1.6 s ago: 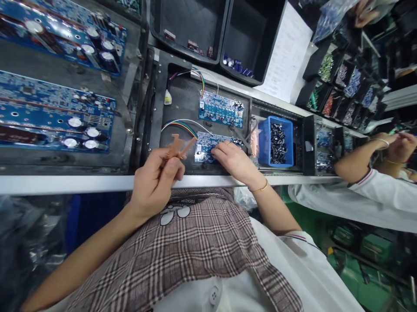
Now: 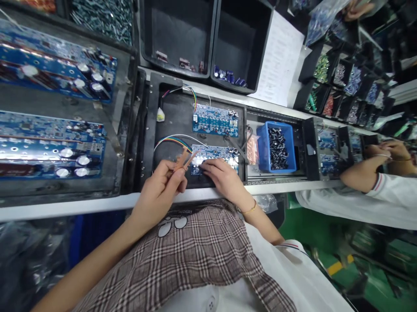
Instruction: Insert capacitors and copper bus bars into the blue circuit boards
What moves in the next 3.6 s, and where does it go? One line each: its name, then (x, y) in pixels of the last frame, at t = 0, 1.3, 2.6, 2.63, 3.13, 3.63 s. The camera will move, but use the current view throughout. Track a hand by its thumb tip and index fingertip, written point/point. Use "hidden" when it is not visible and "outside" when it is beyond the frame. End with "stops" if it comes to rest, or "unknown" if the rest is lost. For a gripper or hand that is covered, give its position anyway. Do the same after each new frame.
bunch of copper bus bars: (183, 161) (184, 125) (185, 131) (186, 132) (214, 142) (185, 136)
left hand: (183, 171)/(181, 175) (189, 129)/(184, 135) (187, 136)/(184, 142) (188, 136)/(185, 143) (214, 154)/(210, 158) (185, 147)/(185, 148)
right hand: (206, 173)/(199, 167) (211, 113)/(204, 119) (227, 124)/(215, 125) (227, 124)/(214, 124) (228, 152)/(225, 150) (212, 157)/(203, 158)

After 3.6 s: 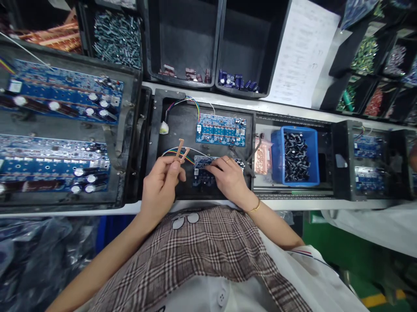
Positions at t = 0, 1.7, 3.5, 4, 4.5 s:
clear bag of blue capacitors: hidden hidden (284, 232) (300, 272) (320, 303)
right hand: (213, 170)/(205, 169) (230, 186)/(216, 183) unknown

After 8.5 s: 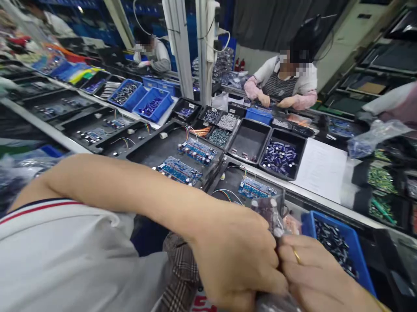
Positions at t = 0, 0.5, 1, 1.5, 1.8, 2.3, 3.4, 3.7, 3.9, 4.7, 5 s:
clear bag of brown capacitors: (270, 221) (256, 202) (246, 139) (250, 121) (254, 115) (252, 125) hidden hidden hidden hidden hidden
crumpled clear plastic piece: hidden hidden (271, 164) (263, 159) (273, 154) (289, 152) (294, 242) (297, 283) outside outside hidden
handful of blue capacitors: hidden hidden hidden hidden hidden hidden hidden (278, 149) (282, 142) (263, 216) (262, 215)
right hand: (301, 303)/(300, 311) (292, 240)/(289, 234) (275, 141)/(269, 145) (262, 143)/(264, 137) (262, 138)/(260, 135) (297, 137)/(294, 138) unknown

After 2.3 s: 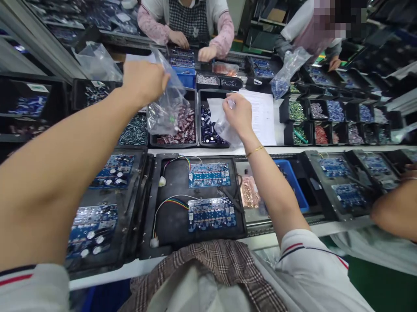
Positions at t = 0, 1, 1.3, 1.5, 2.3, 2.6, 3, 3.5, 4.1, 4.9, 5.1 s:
crumpled clear plastic piece: (225, 121) (256, 211) (266, 241) (273, 262) (273, 262) hidden hidden hidden hidden hidden hidden
handful of blue capacitors: hidden hidden (215, 118) (215, 110) (222, 211) (220, 210) (221, 203) (222, 205) (220, 205) (214, 199) (215, 198)
blue capacitor: hidden hidden hidden hidden (226, 187) (227, 176) (226, 176) (226, 180) stops
left hand: (171, 71)/(162, 73) (231, 126)/(227, 121) (227, 115)/(225, 113) (223, 104)/(224, 105) (224, 193)/(230, 190) (226, 197)/(229, 197) (224, 190)/(229, 190) (223, 191)/(232, 195) (225, 192)/(227, 193) (222, 196)/(223, 199) (221, 195)/(221, 197)

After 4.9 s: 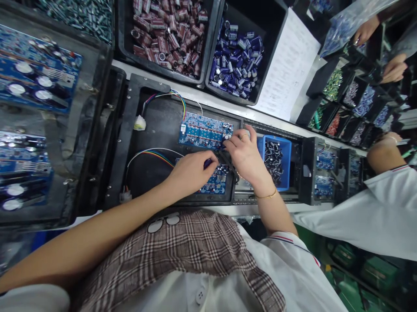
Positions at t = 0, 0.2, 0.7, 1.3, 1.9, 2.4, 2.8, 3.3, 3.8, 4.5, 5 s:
handful of blue capacitors: (207, 165) (208, 163) (207, 163) (206, 163) (205, 175) (206, 179) (208, 178) (209, 182) (193, 197) (195, 189) (199, 227)
blue capacitor: hidden hidden hidden hidden (220, 162) (230, 145) (232, 143) (235, 151) (232, 149) (226, 149) (226, 152)
left hand: (218, 164)/(218, 166) (217, 162)/(214, 163) (221, 163)/(215, 158) (218, 166)/(217, 165) (218, 160)/(217, 164) (214, 161)/(216, 168) (214, 160)/(221, 164) (219, 169)/(225, 174) (211, 177)/(205, 182) (208, 176)/(216, 171) (215, 218)/(224, 217)
right hand: (230, 147)/(222, 149) (228, 147)/(222, 150) (233, 149)/(224, 146) (230, 150)/(225, 148) (227, 161)/(223, 151) (236, 145)/(228, 144) (236, 145)/(228, 141) (234, 156)/(232, 152) (237, 152)/(236, 150) (231, 155)/(227, 152) (225, 187)/(220, 181)

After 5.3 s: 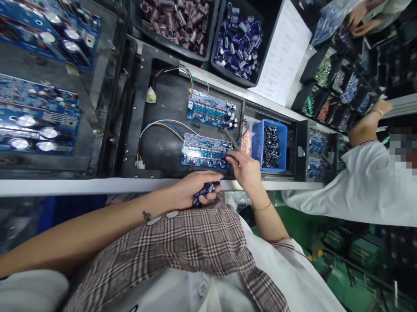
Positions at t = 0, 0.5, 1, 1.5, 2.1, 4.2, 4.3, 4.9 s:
blue capacitor: hidden hidden hidden (221, 175) (231, 160) (232, 162) (233, 162) hidden
handful of brown capacitors: hidden hidden hidden hidden hidden hidden (188, 121) (190, 155)
left hand: (223, 178)/(222, 179) (222, 168)/(226, 166) (220, 182)/(227, 179) (220, 169)/(218, 184) (221, 178)/(226, 182) unknown
right hand: (229, 157)/(226, 154) (227, 169)/(224, 159) (230, 167)/(225, 162) (228, 174)/(224, 162) (237, 164)/(229, 157) (233, 171)/(229, 168) (234, 170)/(229, 167) (221, 124)/(216, 121)

